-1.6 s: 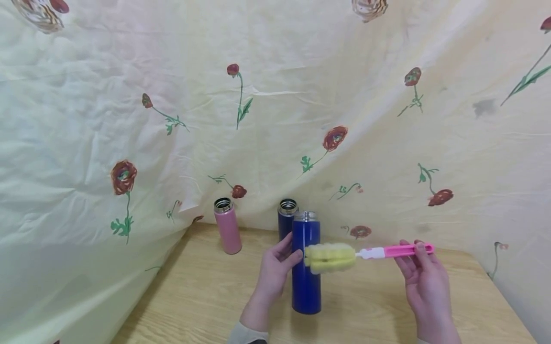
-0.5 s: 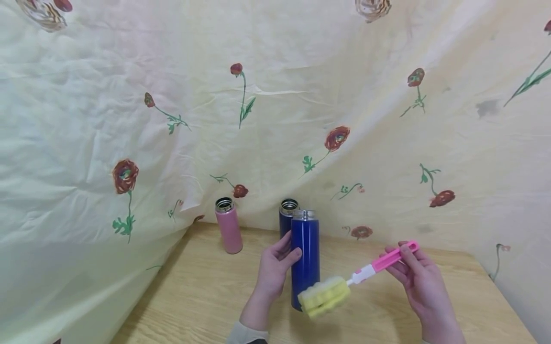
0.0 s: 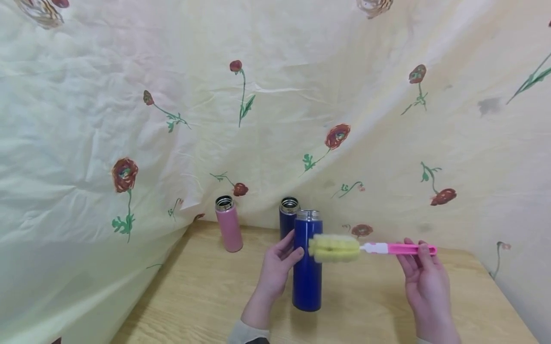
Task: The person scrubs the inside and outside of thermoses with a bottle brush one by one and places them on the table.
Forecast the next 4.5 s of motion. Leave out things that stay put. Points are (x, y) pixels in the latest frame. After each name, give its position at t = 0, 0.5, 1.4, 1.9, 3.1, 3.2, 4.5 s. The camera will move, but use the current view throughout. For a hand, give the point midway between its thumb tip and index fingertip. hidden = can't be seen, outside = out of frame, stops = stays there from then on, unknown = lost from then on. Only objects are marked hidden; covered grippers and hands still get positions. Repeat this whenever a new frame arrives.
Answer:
yellow sponge bottle brush with pink handle: (366, 258) (372, 242) (378, 239) hidden (371, 245) (372, 244) (363, 256)
left hand: (309, 239) (315, 244) (317, 245) (312, 241) (319, 247) (319, 247) (309, 237)

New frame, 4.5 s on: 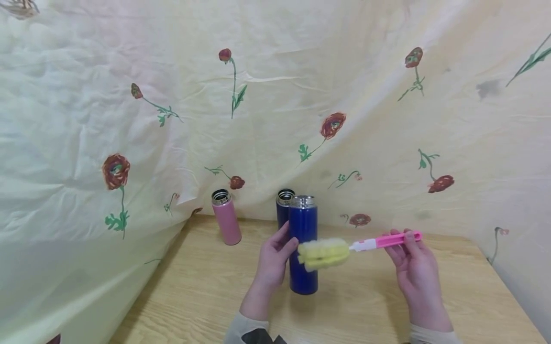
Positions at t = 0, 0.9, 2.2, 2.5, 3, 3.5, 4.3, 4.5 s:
tall bright blue thermos: (303, 247) (310, 255) (311, 253) (311, 254) (302, 246) (311, 256) (315, 260) (319, 262)
yellow sponge bottle brush with pink handle: (360, 247) (374, 242) (380, 236) (378, 239) (358, 268) (372, 245) (380, 236) (386, 232)
left hand: (305, 229) (312, 235) (317, 240) (315, 238) (305, 230) (316, 237) (325, 247) (326, 249)
right hand: (414, 233) (428, 234) (440, 235) (435, 234) (405, 238) (424, 235) (440, 237) (445, 238)

